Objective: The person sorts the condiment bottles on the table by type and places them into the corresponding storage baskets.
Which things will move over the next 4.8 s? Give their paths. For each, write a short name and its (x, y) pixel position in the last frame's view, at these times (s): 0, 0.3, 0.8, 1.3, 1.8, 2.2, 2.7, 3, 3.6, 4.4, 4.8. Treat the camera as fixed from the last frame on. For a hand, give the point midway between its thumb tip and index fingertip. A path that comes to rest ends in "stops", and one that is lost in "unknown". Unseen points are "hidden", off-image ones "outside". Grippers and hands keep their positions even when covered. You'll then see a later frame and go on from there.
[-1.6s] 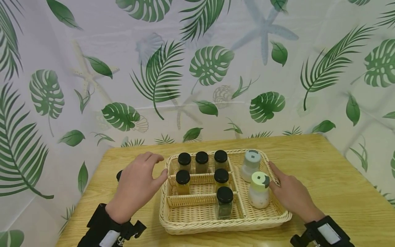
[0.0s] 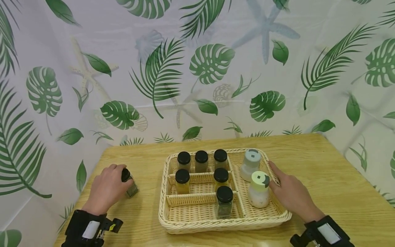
black-lidded glass jar of green spice: (129, 184) (129, 184) (129, 185) (139, 179) (149, 182) (162, 187) (175, 194) (181, 201) (184, 206) stops
left hand: (141, 170) (139, 169) (139, 170) (148, 164) (160, 167) (172, 172) (185, 181) (192, 186) (193, 192) (196, 189) (197, 187)

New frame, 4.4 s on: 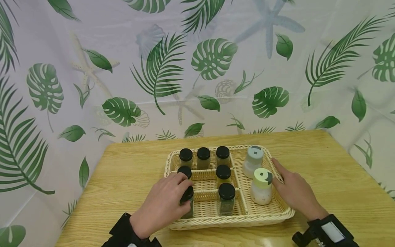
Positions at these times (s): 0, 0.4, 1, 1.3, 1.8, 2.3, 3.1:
black-lidded glass jar of green spice: (188, 203) (187, 203) (186, 201) (186, 201) (186, 201) (185, 195) (185, 171)
divided wicker basket with condiment jars: (225, 188) (225, 188) (225, 188) (225, 188) (225, 188) (224, 183) (219, 162)
left hand: (198, 187) (199, 184) (180, 169) (175, 167) (178, 172) (178, 171) (178, 156)
right hand: (272, 161) (272, 162) (272, 162) (272, 162) (272, 162) (270, 159) (262, 143)

